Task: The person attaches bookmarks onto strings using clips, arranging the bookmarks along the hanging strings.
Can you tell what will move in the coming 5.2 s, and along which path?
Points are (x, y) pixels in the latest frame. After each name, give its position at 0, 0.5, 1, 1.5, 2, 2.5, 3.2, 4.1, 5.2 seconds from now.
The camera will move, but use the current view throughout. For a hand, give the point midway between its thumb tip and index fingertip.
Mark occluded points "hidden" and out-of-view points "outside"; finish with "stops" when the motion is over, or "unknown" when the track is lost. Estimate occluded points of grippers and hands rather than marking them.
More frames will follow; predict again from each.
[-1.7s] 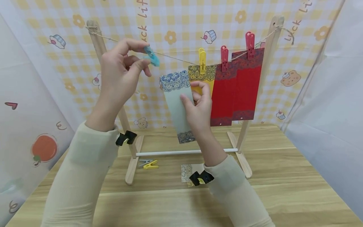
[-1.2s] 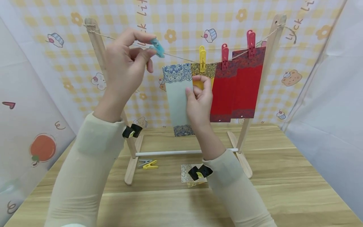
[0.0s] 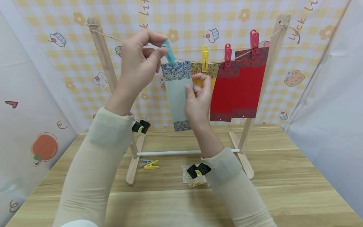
light blue clip: (169, 52) (171, 56) (172, 60) (172, 61) (174, 58) stops
cream bookmark: (190, 174) (190, 174) (190, 174) (190, 174) (190, 174) (190, 174) (190, 174) (190, 174) (209, 174)
left hand: (166, 43) (168, 48) (170, 52) (171, 50) (167, 52) (162, 70) (139, 111) (149, 143) (144, 163)
right hand: (187, 79) (187, 80) (186, 82) (187, 85) (189, 91) (197, 101) (206, 126) (195, 158) (198, 172)

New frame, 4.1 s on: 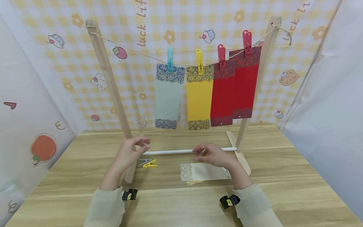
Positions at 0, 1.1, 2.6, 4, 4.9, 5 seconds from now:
cream bookmark: (206, 172) (206, 173) (205, 174) (203, 172) (199, 168) (199, 168)
gray clip: (144, 162) (146, 162) (147, 166) (147, 158) (151, 152) (151, 152)
left hand: (147, 144) (143, 164) (141, 170) (143, 158) (146, 152) (147, 152)
right hand: (192, 158) (196, 171) (200, 178) (195, 166) (191, 164) (191, 164)

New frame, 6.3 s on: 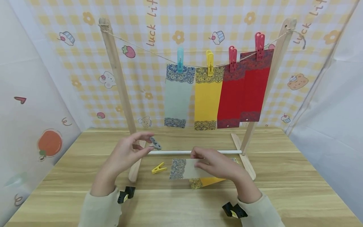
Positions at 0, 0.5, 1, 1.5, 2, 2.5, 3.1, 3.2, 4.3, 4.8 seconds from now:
cream bookmark: (197, 169) (188, 166) (176, 153) (173, 137) (170, 124) (166, 120) (160, 108) (160, 107) (160, 98) (160, 95)
gray clip: (155, 144) (154, 141) (144, 129) (136, 108) (130, 86) (127, 68) (135, 56) (136, 55) (152, 50) (153, 54)
left hand: (151, 144) (149, 141) (141, 128) (133, 107) (126, 83) (123, 63) (132, 50) (133, 49) (151, 41) (153, 46)
right hand: (191, 166) (183, 163) (174, 147) (175, 129) (173, 116) (169, 110) (165, 97) (165, 96) (165, 88) (166, 87)

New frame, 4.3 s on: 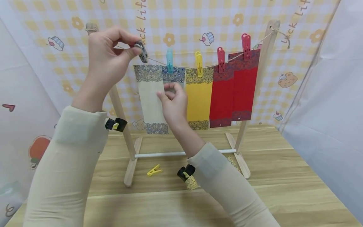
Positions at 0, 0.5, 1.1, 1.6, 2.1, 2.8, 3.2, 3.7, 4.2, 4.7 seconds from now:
gray clip: (142, 52) (143, 56) (145, 57) stops
yellow bookmark: (193, 182) (193, 182) (193, 182) (193, 182) (193, 182) (193, 182) (193, 182) (193, 182) (209, 173) (209, 174)
left hand: (139, 44) (141, 49) (143, 49) (142, 44) (136, 72) (137, 123) (145, 134) (148, 143) (152, 154) (156, 165)
right hand: (157, 89) (157, 89) (158, 90) (165, 97) (181, 109) (195, 144) (195, 158) (194, 167) (198, 177) (201, 178)

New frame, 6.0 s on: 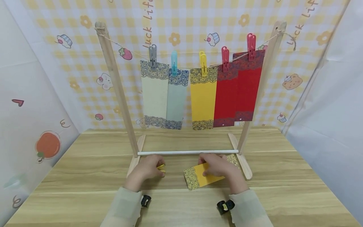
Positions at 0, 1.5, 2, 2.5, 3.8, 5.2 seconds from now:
yellow bookmark: (210, 172) (208, 173) (205, 173) (202, 173) (181, 169) (157, 134)
yellow clip: (161, 168) (160, 165) (162, 162) (162, 160) (153, 148) (123, 105)
left hand: (162, 172) (161, 169) (163, 165) (164, 164) (154, 152) (121, 106)
right hand: (200, 172) (197, 168) (195, 167) (192, 167) (176, 163) (160, 127)

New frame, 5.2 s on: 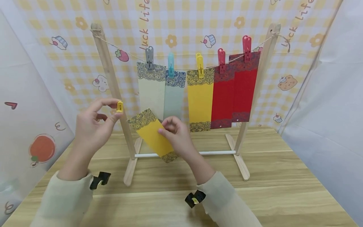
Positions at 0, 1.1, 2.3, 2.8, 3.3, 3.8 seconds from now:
yellow bookmark: (154, 136) (139, 110) (135, 92) (134, 90) (135, 92) (135, 94)
yellow clip: (120, 107) (111, 55) (118, 44) (119, 49) (121, 55) (121, 56)
left hand: (118, 108) (108, 49) (113, 34) (113, 39) (118, 45) (118, 46)
right hand: (157, 129) (144, 104) (141, 85) (140, 85) (141, 86) (142, 88)

